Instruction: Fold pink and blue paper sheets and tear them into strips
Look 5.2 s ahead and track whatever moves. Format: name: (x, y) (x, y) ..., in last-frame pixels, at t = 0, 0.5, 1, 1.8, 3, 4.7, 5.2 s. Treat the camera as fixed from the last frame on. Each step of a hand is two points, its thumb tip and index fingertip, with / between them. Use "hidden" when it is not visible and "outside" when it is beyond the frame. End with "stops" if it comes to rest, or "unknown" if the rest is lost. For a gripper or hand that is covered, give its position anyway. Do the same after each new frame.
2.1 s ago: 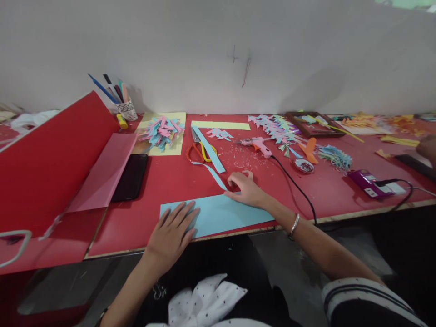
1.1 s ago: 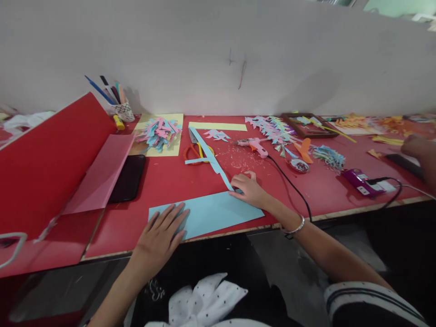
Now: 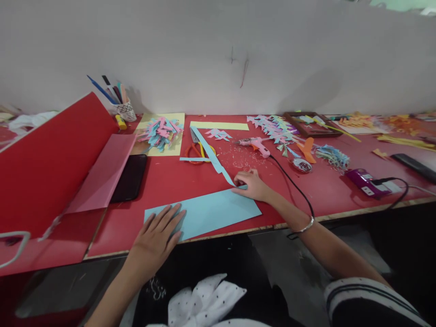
wide light blue paper sheet: (204, 214) (202, 214) (202, 213) (200, 215) (200, 217) (215, 193) (159, 185)
narrow light blue paper strip: (215, 164) (214, 162) (212, 159) (215, 154) (222, 48) (209, 141) (209, 141)
wide pink paper sheet: (103, 174) (103, 174) (103, 174) (103, 174) (103, 174) (103, 174) (95, 163)
left hand: (179, 232)/(185, 212) (177, 232)/(183, 212) (177, 233)/(183, 213) (174, 239)/(180, 214) (160, 238)/(179, 215) unknown
right hand: (230, 188)/(236, 187) (231, 187)/(237, 190) (232, 179)/(239, 183) (240, 172)/(242, 177) (214, 61)/(205, 67) (234, 189)/(229, 192) (171, 186)/(169, 182)

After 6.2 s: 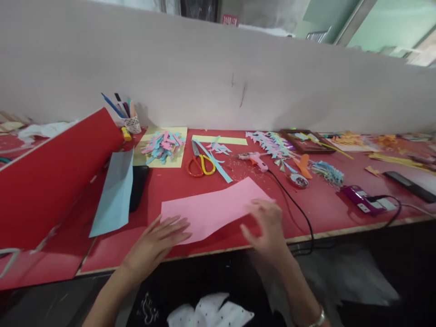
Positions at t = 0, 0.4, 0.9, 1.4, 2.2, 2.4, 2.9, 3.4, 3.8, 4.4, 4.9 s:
wide pink paper sheet: (215, 209) (212, 212) (209, 204) (206, 206) (199, 219) (195, 236) (252, 234) (274, 221) (235, 230) (222, 220) (222, 227)
left hand: (170, 241)/(187, 235) (181, 241)/(190, 236) (188, 227)/(186, 224) (172, 226)/(173, 225) (156, 246)/(152, 250) (148, 296)/(158, 286) (182, 246)/(191, 237) (183, 236)/(189, 221) (195, 204)/(188, 184) (179, 201)/(171, 182) (182, 208)/(187, 206)
right hand: (248, 219)/(248, 206) (219, 230)/(217, 233) (198, 225)/(205, 220) (234, 208)/(239, 205) (244, 222)/(236, 210) (246, 209)/(238, 211) (259, 180)/(259, 185) (275, 177)/(265, 181) (214, 197)/(200, 204) (220, 198)/(218, 200) (213, 210)/(204, 207)

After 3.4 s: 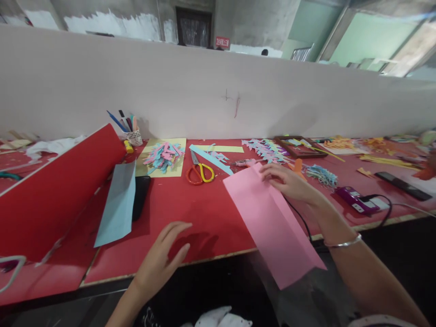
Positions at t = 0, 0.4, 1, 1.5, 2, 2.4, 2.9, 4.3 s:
wide pink paper sheet: (271, 223) (234, 232) (222, 225) (223, 232) (223, 231) (222, 231) (224, 233) (221, 234)
left hand: (185, 240)/(190, 226) (196, 209)/(188, 191) (180, 207)/(172, 190) (183, 215)/(187, 213) (185, 215)/(189, 214) (184, 215)/(188, 214) (184, 214)/(188, 214) (175, 220)/(176, 216)
right hand: (269, 180)/(260, 184) (213, 202)/(200, 209) (220, 204)/(218, 206) (213, 216)/(205, 213) (230, 220)/(222, 213) (259, 216)/(252, 207) (196, 222)/(195, 214) (177, 211)/(185, 212)

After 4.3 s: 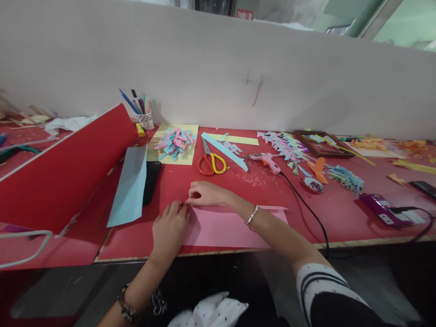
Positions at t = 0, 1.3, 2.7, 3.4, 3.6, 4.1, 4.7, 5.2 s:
wide pink paper sheet: (230, 229) (231, 230) (230, 229) (230, 233) (230, 233) (227, 233) (224, 232) (218, 232)
narrow pink paper strip: hidden (201, 201) (208, 194) (206, 201) (213, 197) (211, 200) (217, 193) (214, 201)
left hand: (185, 210)/(185, 206) (178, 214)/(185, 204) (181, 213)/(186, 204) (202, 222)/(203, 209) (201, 222)/(206, 208) (190, 223)/(202, 209) (187, 223)/(199, 209) (192, 225)/(187, 209)
right hand: (187, 201)/(195, 203) (192, 196)/(196, 198) (205, 195)/(212, 200) (206, 204)/(214, 209) (211, 197)/(216, 202) (214, 205)/(221, 212) (218, 194)/(225, 201) (220, 204)/(227, 210)

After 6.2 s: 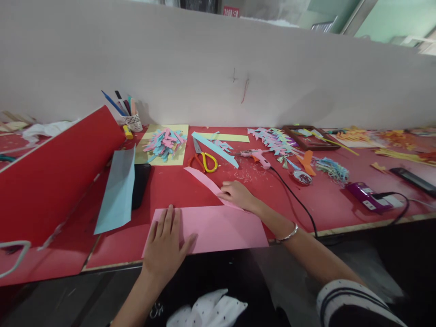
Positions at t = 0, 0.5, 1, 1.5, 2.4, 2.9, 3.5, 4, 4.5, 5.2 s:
wide pink paper sheet: (207, 230) (205, 229) (203, 230) (198, 230) (197, 231) stops
narrow pink paper strip: (213, 188) (215, 189) (218, 182) (211, 187) (212, 190) (218, 177) (245, 161) (204, 101) (201, 147) (206, 125)
left hand: (192, 231)/(178, 210) (190, 232)/(177, 210) (186, 234)/(171, 212) (180, 236)/(167, 214) (180, 237)/(167, 213) (177, 238)/(167, 215) (176, 238)/(168, 216) (176, 239)/(170, 216) (176, 238)/(170, 217) (172, 239)/(170, 217)
right hand: (217, 195)/(226, 202) (223, 202)/(231, 209) (225, 195)/(234, 199) (226, 198)/(232, 202) (232, 196)/(243, 203) (238, 188)/(246, 195) (262, 166)/(255, 168) (210, 107)/(205, 103) (215, 162)/(210, 153) (212, 125)/(206, 120)

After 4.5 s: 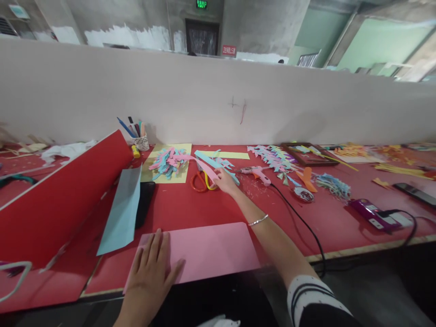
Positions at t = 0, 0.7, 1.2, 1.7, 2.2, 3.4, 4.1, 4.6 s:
wide pink paper sheet: (195, 253) (195, 253) (195, 253) (202, 256) (210, 251) (221, 227) (220, 226) (219, 222)
narrow pink paper strip: (203, 166) (208, 146) (208, 140) (202, 166) stops
left hand: (177, 260)/(171, 237) (172, 261)/(171, 237) (176, 261)/(171, 236) (182, 254)/(178, 227) (206, 245)/(204, 224) (189, 235)/(192, 239) (184, 225)/(184, 220) (187, 219)/(185, 224)
right hand: (216, 179)/(211, 171) (212, 146)/(207, 142) (216, 152)/(211, 145) (217, 209)/(214, 195) (219, 235)/(207, 222) (219, 235)/(221, 238) (218, 222)/(220, 222) (219, 219)/(219, 220)

